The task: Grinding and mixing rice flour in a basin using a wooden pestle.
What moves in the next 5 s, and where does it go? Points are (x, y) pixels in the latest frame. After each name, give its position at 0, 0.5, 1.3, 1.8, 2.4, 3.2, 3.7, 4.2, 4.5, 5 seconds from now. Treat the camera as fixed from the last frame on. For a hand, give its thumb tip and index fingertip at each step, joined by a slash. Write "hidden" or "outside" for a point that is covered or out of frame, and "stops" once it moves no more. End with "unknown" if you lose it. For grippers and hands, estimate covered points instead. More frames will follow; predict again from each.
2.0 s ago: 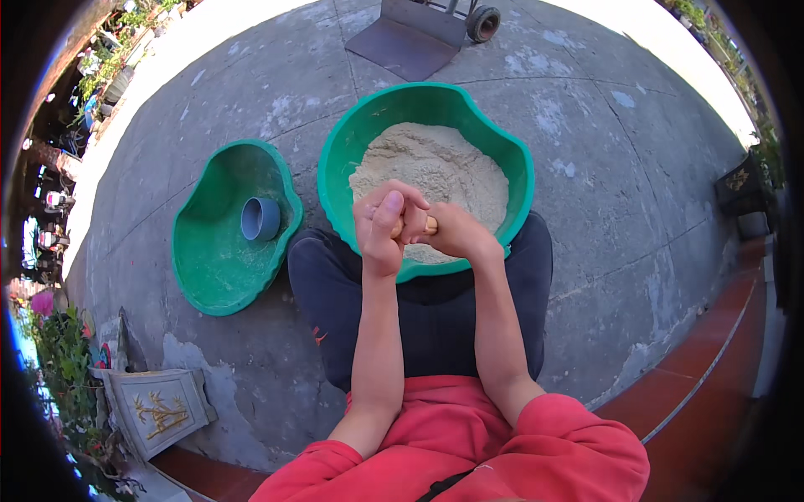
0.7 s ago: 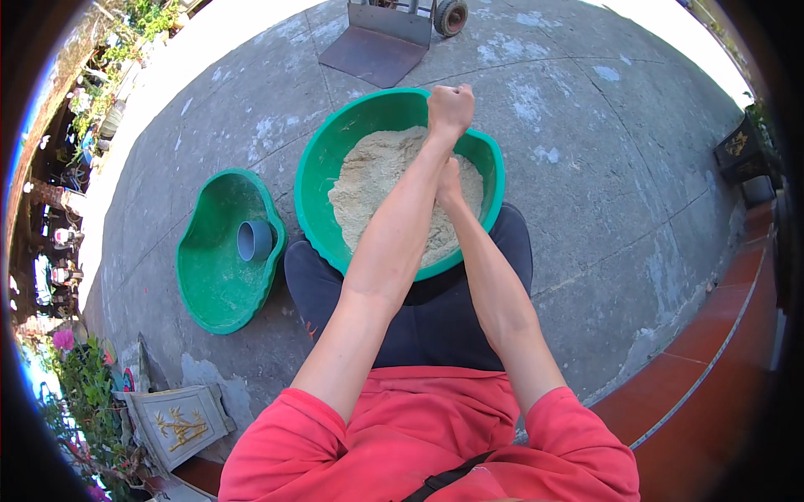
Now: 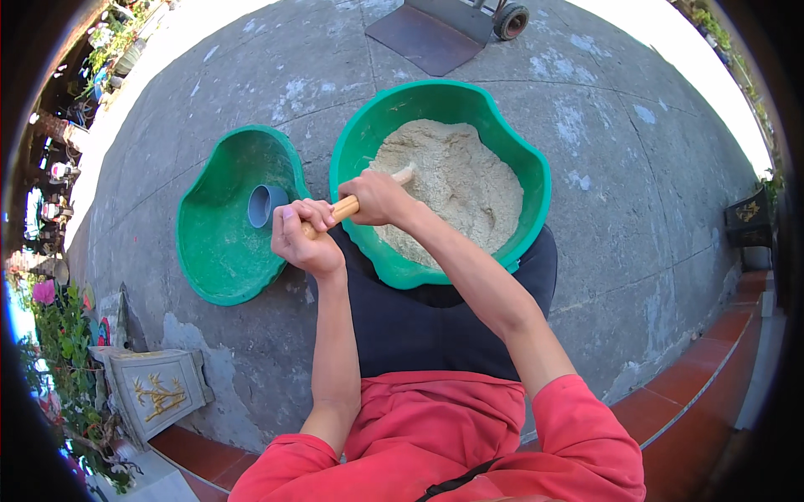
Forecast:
wooden pestle: (352, 205) (420, 139) (370, 227) (412, 204) (386, 228) (404, 222) (382, 226) (393, 218) (400, 214) (410, 207)
left hand: (286, 207)/(308, 219) (406, 85)/(416, 106) (309, 197)/(334, 213) (387, 204)/(397, 208) (391, 199)/(400, 204) (427, 234)/(427, 244) (315, 187)/(335, 198) (460, 197)/(476, 214) (494, 210)/(485, 230) (351, 183)/(375, 199)
right hand: (353, 212)/(353, 205) (403, 143)/(405, 140) (367, 241)/(362, 225) (419, 206)/(411, 201) (380, 227)/(382, 214) (390, 234)/(380, 220) (397, 230)/(391, 226) (463, 205)/(462, 190) (453, 200)/(451, 189) (408, 208)/(408, 199)

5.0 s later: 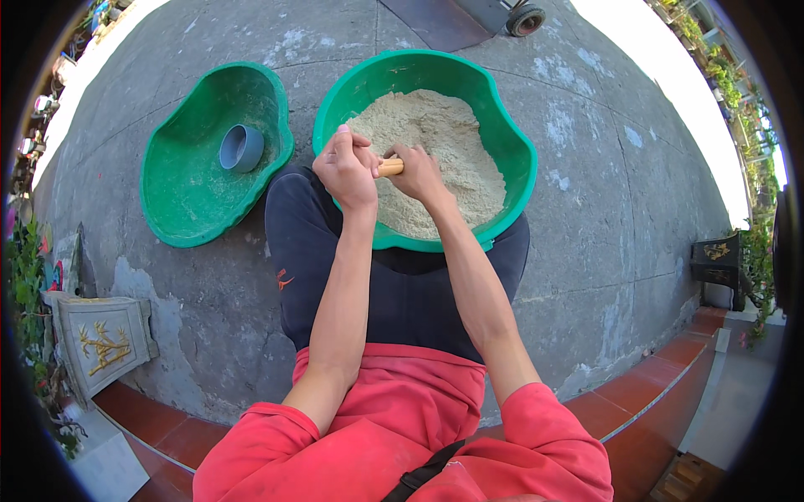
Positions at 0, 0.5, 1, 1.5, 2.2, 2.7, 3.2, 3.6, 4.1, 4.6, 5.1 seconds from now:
wooden pestle: (393, 167) (448, 193) (439, 171) (425, 139) (424, 171) (368, 203) (342, 219) (408, 190) (410, 148) (371, 165) (320, 154)
left hand: (342, 127)/(364, 148) (421, 142)/(437, 171) (450, 166)/(447, 168) (435, 146)/(435, 152) (400, 131)/(415, 146) (267, 123)/(308, 138) (257, 199)/(319, 197) (371, 150)/(390, 180) (392, 136)/(409, 159) (310, 126)/(332, 140) (242, 145)/(274, 146)
right hand: (388, 170)/(390, 161) (437, 196)/(435, 188) (438, 164)/(442, 161) (418, 145)/(414, 137) (407, 176)/(412, 165) (356, 224)/(374, 212) (325, 219)/(330, 219) (403, 194)/(405, 193) (399, 160)/(402, 152) (375, 174)/(378, 172) (325, 155)/(333, 150)

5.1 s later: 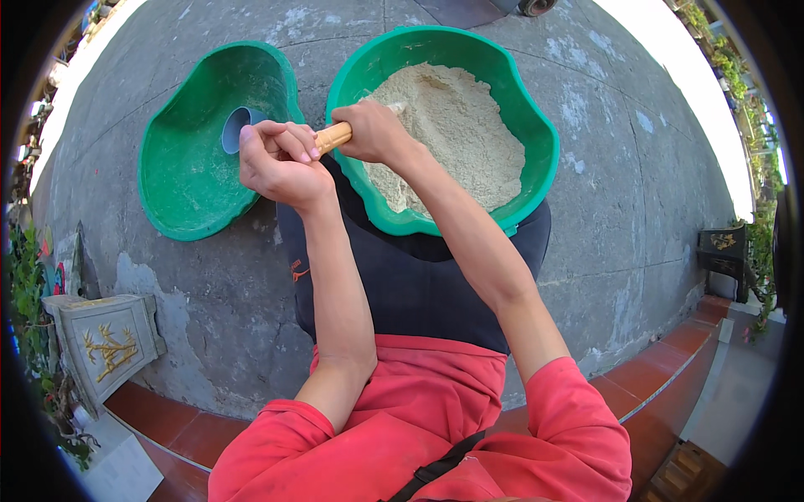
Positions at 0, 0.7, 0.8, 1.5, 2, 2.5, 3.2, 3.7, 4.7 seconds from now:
wooden pestle: (337, 134) (342, 144) (354, 130) (392, 142) (447, 163) (427, 160) (401, 157) (475, 186) (409, 171)
left hand: (252, 126)/(288, 126) (256, 122)/(295, 132) (301, 116)/(332, 128) (363, 114)/(383, 132) (422, 98)/(443, 125) (434, 108)/(445, 144) (369, 96)/(396, 120) (470, 137)/(498, 157) (391, 87)/(420, 120)
right hand: (340, 136)/(348, 130) (329, 151)/(334, 142) (333, 138)/(343, 127) (368, 142)/(374, 134) (416, 161)/(426, 155) (394, 153)/(403, 140) (383, 156)/(385, 152) (440, 177)/(442, 167) (374, 175)/(379, 173)

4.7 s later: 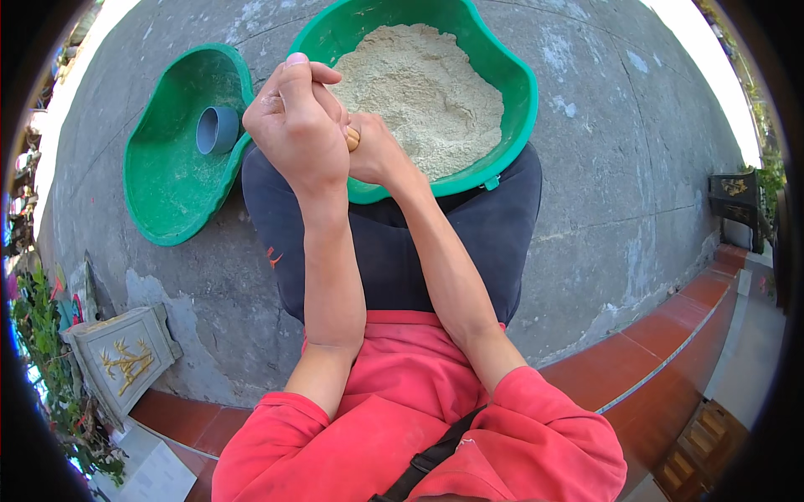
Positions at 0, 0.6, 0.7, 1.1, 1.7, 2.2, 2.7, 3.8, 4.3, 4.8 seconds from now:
wooden pestle: (352, 137) (412, 138) (401, 149) (404, 123) (348, 147) (363, 123) (357, 129) hidden hidden (411, 59)
left hand: (294, 59)/(336, 82) (342, 80)/(389, 100) (311, 71)/(359, 93) (360, 78)/(385, 101) (263, 66)/(305, 87) (305, 81)/(351, 121) (274, 88)/(309, 106) (568, 41)/(554, 70) outside/(463, 5) outside/(426, 5)
right hand: (329, 149)/(334, 146) (394, 147)/(387, 132) (387, 159)/(386, 143) (390, 112)/(388, 105) (331, 168)/(335, 158) (327, 119)/(328, 106) (347, 138)/(340, 127) (473, 79)/(476, 73) (399, 35)/(406, 29) (395, 69)/(395, 64)

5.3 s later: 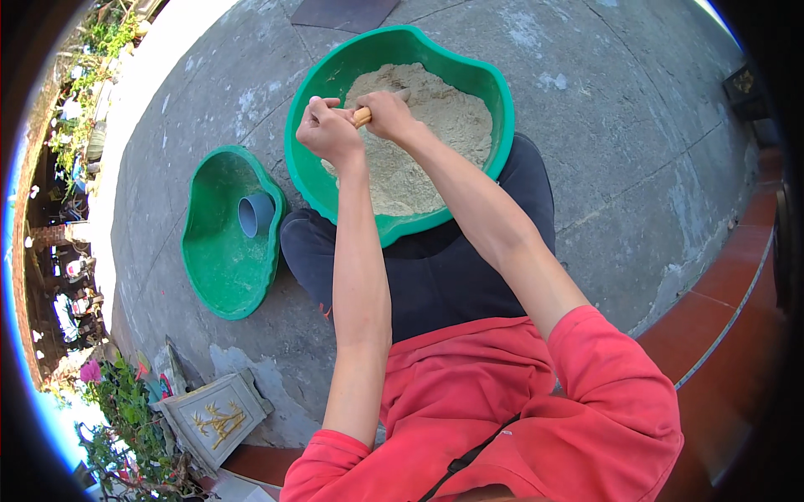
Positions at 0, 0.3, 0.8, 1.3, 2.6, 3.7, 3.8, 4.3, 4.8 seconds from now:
wooden pestle: (363, 115) (348, 128) (350, 124) (342, 115) hidden (364, 166) (361, 167) hidden hidden
left hand: (315, 96)/(338, 100) (277, 90)/(296, 94) (290, 104)/(313, 106) (296, 90)/(320, 97) (337, 123)/(347, 123) (331, 169)/(347, 165) (322, 166)/(338, 161) (335, 149)/(363, 158) (334, 140)/(365, 159)
right hand: (362, 117)/(358, 113) (358, 135)/(356, 130) (356, 131)/(353, 129) (333, 121)/(334, 117) (342, 143)/(343, 137) (356, 166)/(365, 159) (355, 171)/(363, 164) (372, 180)/(371, 175) (375, 197)/(374, 190)

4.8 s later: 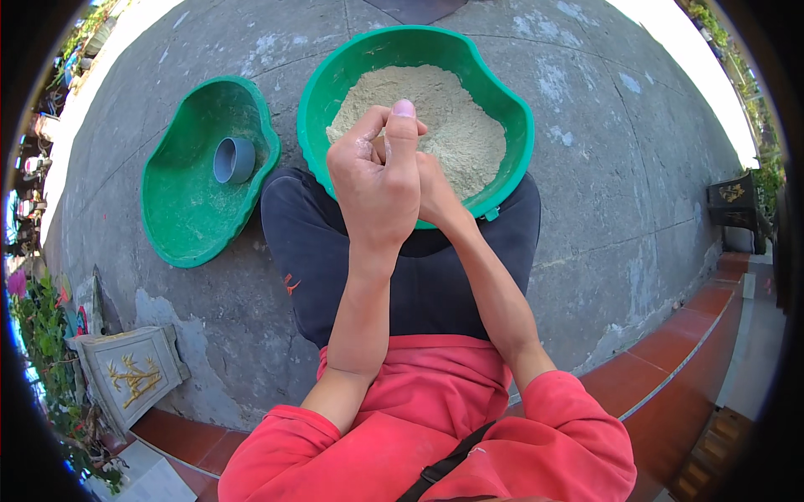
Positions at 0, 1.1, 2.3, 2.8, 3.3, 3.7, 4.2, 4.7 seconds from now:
wooden pestle: hidden hidden hidden (385, 189) (416, 173) (415, 161) (414, 147) (398, 163)
left hand: (405, 106)/(420, 138) (456, 146)/(461, 172) (440, 142)/(447, 164) (333, 109)/(368, 139) (441, 138)/(439, 159) (376, 119)/(389, 156) (373, 136)/(388, 163) (371, 113)/(392, 141)
right hand: (383, 180)/(384, 173) (433, 168)/(434, 162) (424, 158)/(426, 152) (371, 213)/(373, 195) (395, 166)/(397, 157) (352, 195)/(359, 184) (374, 164)/(378, 162) (375, 156)/(380, 154)

